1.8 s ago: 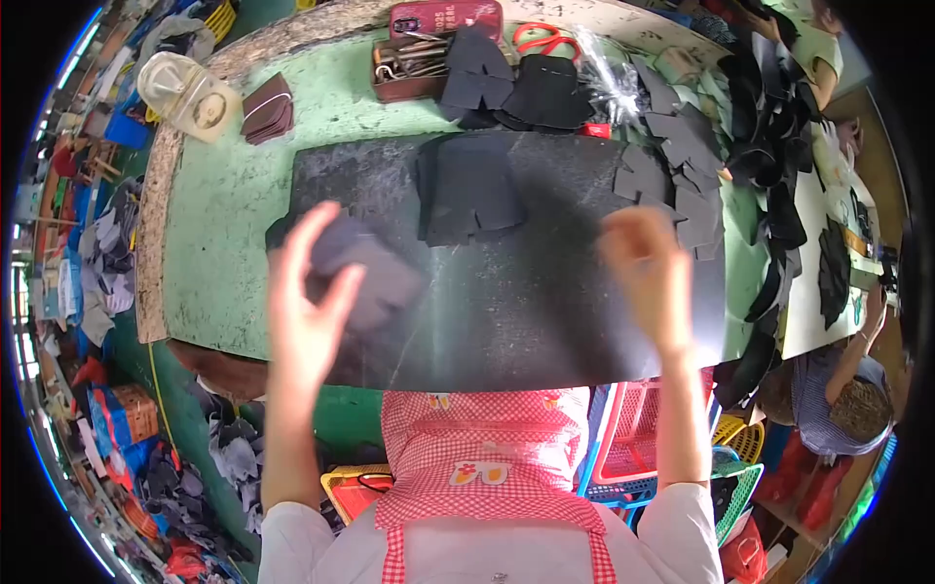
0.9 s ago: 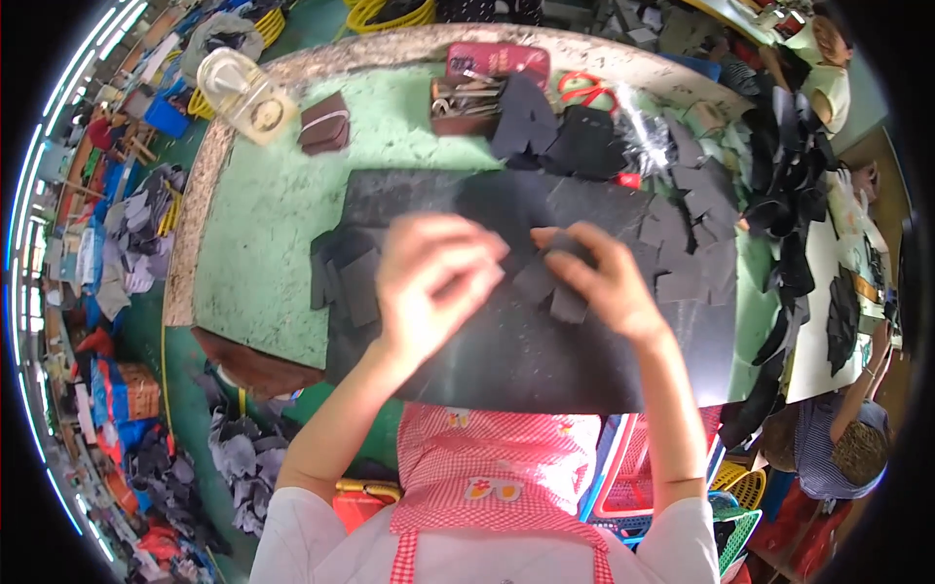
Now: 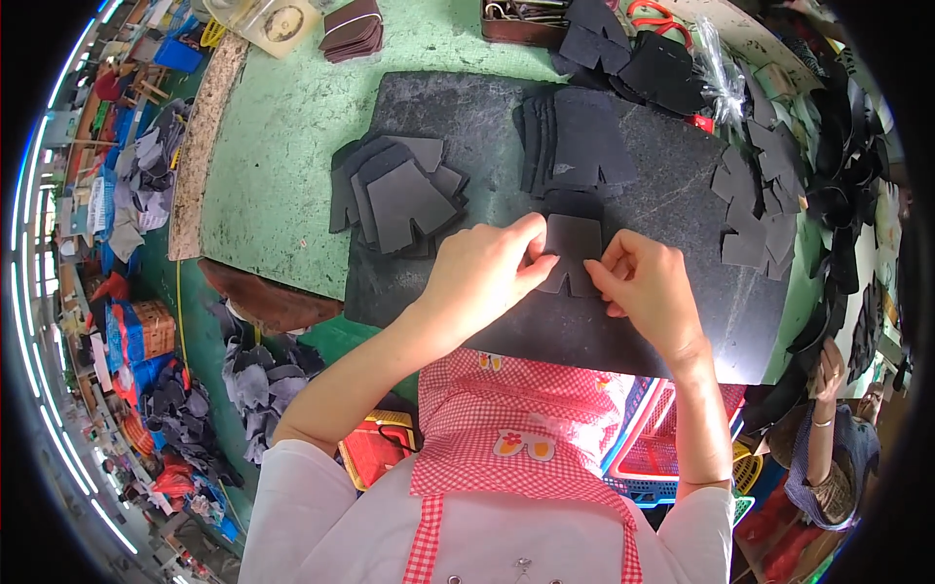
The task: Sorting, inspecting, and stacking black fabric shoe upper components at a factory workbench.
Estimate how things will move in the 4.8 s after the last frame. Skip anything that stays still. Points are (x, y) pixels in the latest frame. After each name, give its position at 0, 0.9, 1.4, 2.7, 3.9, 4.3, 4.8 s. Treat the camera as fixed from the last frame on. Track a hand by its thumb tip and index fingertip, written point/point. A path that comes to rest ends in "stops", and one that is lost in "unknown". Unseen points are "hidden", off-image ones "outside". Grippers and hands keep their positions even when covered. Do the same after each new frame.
grey notched fabric piece: (571, 254) (446, 231) stops
navy notched fabric piece: (590, 140) (586, 131) (594, 130) (597, 367) (402, 184) stops
grey notched fabric piece: (748, 244) (744, 247) (753, 250) (635, 303) (588, 300) (587, 303) (521, 263)
left hand: (554, 269)/(529, 265) (593, 184)/(600, 162) (595, 162)/(590, 158) (592, 289)/(604, 308) (560, 316)/(532, 320) (558, 317)/(532, 317) (567, 360)/(609, 319)
right hand: (587, 274)/(605, 270) (730, 260)/(753, 236) (728, 240)/(749, 212) (612, 343)/(641, 326) (613, 305)/(621, 311) (603, 316)/(616, 323) (738, 216)/(748, 203)

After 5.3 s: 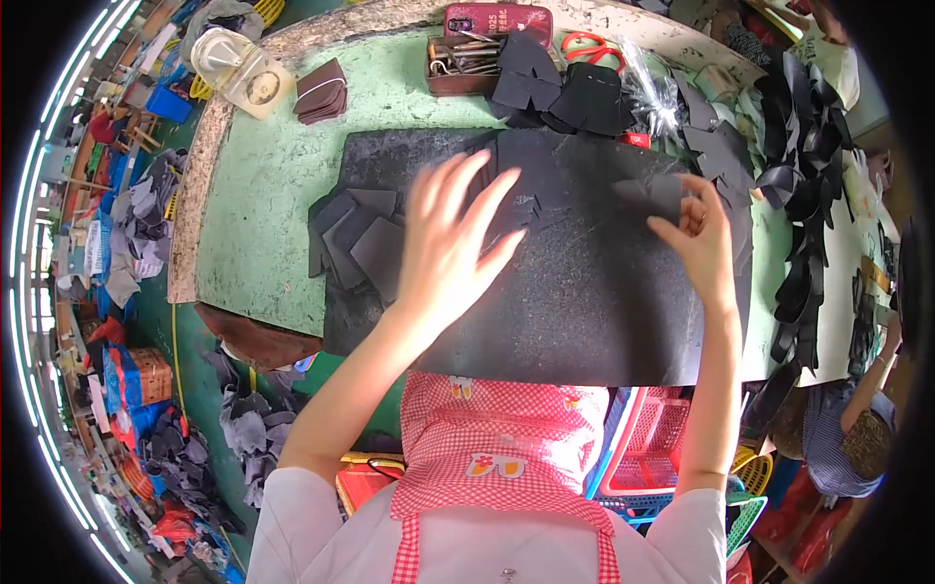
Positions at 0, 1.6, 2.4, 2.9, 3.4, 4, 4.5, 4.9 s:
navy notched fabric piece: (523, 178) (523, 178) (523, 178) (523, 178) (536, 310) (376, 199) stops
grey notched fabric piece: (653, 196) (530, 277) (525, 315) (532, 324) (531, 341) (380, 240) stops
left hand: (513, 235)/(514, 175) (527, 315)/(517, 318) (496, 325)/(483, 313) (502, 390)/(544, 360) (506, 383)/(546, 357) (525, 277)/(545, 235) (547, 220)/(545, 196) (545, 242)/(556, 217)
right hand: (657, 223)/(676, 184) (527, 343)/(543, 324) (542, 325)/(558, 329) (596, 502)/(688, 554) (713, 196)/(737, 142) (732, 252)/(725, 225) (711, 239)/(724, 208) (719, 227)/(750, 199)

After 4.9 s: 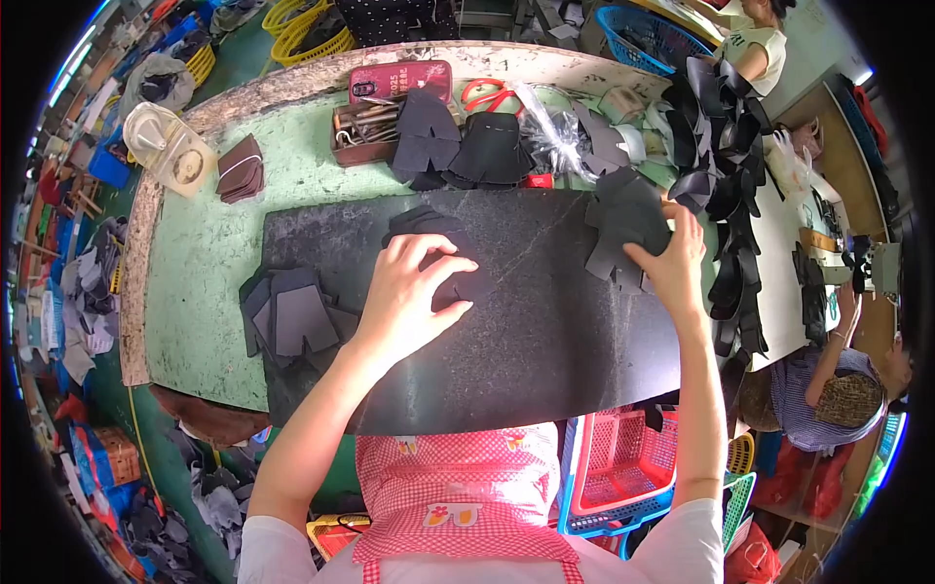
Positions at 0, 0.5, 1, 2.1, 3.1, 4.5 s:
navy notched fabric piece: (435, 248) (434, 226) (435, 307) (462, 352) (383, 347) (324, 280)
grey notched fabric piece: hidden (597, 251) (586, 258) (472, 397) (382, 376) (331, 322)
grey notched fabric piece: hidden hidden hidden hidden (609, 247) (422, 371)
left hand: (460, 295)/(466, 269) (410, 220)/(405, 219) (436, 371)/(440, 358) (436, 404)/(419, 409) (360, 393)/(381, 364) (441, 375)/(419, 382)
right hand: (636, 243)/(665, 210) (621, 246)/(622, 224) (596, 280)/(604, 261) (483, 411)/(498, 417) (634, 239)/(641, 205) (484, 375)/(494, 381)

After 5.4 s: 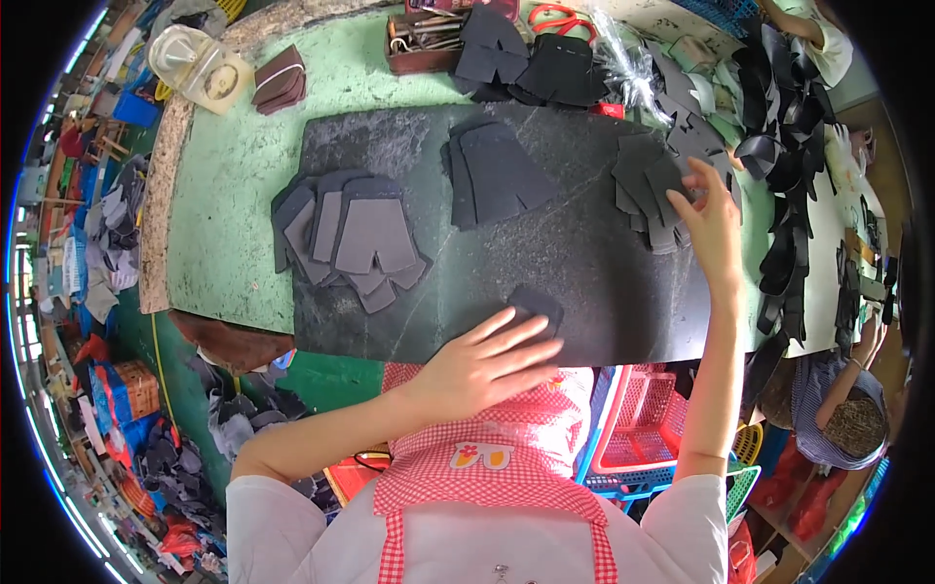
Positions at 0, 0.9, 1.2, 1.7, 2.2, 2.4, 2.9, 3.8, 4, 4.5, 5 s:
navy notched fabric piece: (504, 171) (523, 186) (492, 135) (512, 242) (512, 242) (512, 251) (360, 203) stops
grey notched fabric piece: (669, 187) (609, 187) (538, 201) (508, 289) (507, 288) (507, 284) (386, 245) stops
navy notched fabric piece: hidden hidden hidden (509, 177) (509, 177) (509, 177) (518, 165) (500, 183) (497, 258) stops
grey notched fabric piece: hidden hidden hidden hidden hidden hidden (646, 172) (612, 170) (577, 222) (521, 311) (516, 314)
left hand: (520, 384)/(553, 359) (527, 205)/(533, 183) (463, 135)/(466, 128) (491, 299)/(475, 297) (483, 306)/(473, 290) (489, 306)/(491, 228) (530, 204)/(533, 176) (499, 252)/(499, 212) (514, 324)/(511, 287) (486, 315)/(468, 318) (482, 319)/(463, 316)
right hand: (674, 195)/(685, 173) (638, 171)/(612, 158) (570, 187)/(577, 210) (540, 286)/(544, 292) (550, 287)/(567, 268) (527, 303)/(534, 274) (657, 189)/(668, 158) (625, 166)/(626, 160) (593, 227)/(586, 219) (538, 321)/(542, 325) (536, 325)/(542, 331)

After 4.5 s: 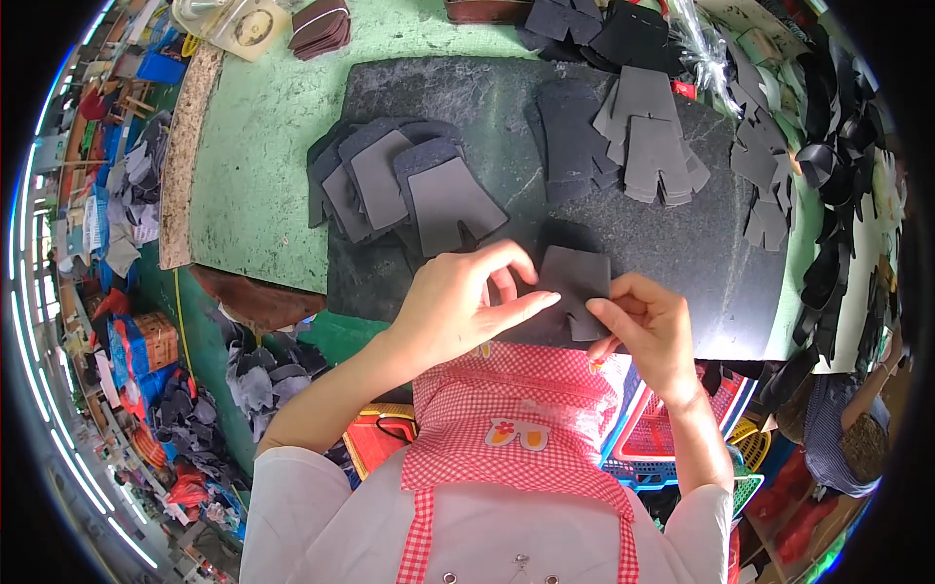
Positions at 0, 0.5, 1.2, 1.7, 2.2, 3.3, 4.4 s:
navy notched fabric piece: (571, 237) (571, 237) (571, 237) (593, 276) (437, 120) stops
grey notched fabric piece: (573, 289) (566, 291) (588, 258) (577, 315) (430, 171) stops
navy notched fabric piece: (570, 139) (570, 139) (570, 139) (570, 139) (570, 139) (612, 176) (433, 137)
grey notched fabric piece: hidden hidden hidden (733, 157) (734, 155) (637, 229) (584, 270)
left hand: (538, 291)/(518, 291) (533, 294)/(512, 289) (565, 343)/(608, 288) (555, 357)/(595, 350) (676, 229)/(700, 173) (588, 209)/(603, 191) (559, 256)/(589, 191)
right hand: (592, 303)/(595, 306) (589, 306)/(592, 312) (658, 186)/(686, 173) (743, 193)/(764, 163) (730, 198)/(745, 167) (640, 219)/(635, 209) (607, 268)/(630, 234)

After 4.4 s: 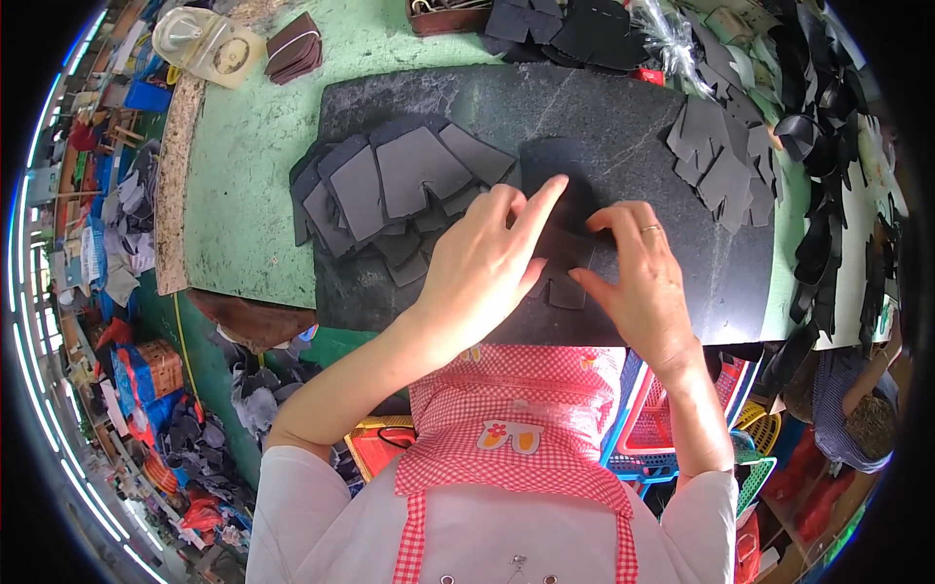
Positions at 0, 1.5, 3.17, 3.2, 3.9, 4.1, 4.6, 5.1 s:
grey notched fabric piece: (564, 266) (417, 198) (417, 198) (417, 198) (417, 198) (417, 198) hidden hidden
grey notched fabric piece: hidden (663, 230) (606, 254) (600, 260) (573, 260) (589, 273) (406, 182) hidden
stack of black fabric pieces: (596, 34) (596, 34) (596, 34) (596, 34) (596, 34) (596, 34) (601, 34) (574, 66)
stack of navy fabric pieces: (523, 20) (523, 20) (523, 20) (523, 20) (523, 20) (523, 20) (523, 20) (551, 56)
left hand: (538, 254)/(560, 187) (618, 254)/(615, 244) (568, 266)/(557, 267) (568, 266)/(556, 267) (553, 268)/(532, 272) (572, 275)/(564, 235) (481, 276)/(519, 236) (510, 145)/(493, 72)
right hand: (587, 262)/(606, 226) (674, 217)/(671, 175) (620, 261)/(626, 259) (613, 270)/(622, 271) (595, 265)/(611, 269) (609, 263)/(626, 255) (604, 46)/(647, 41) (581, 131)/(594, 82)

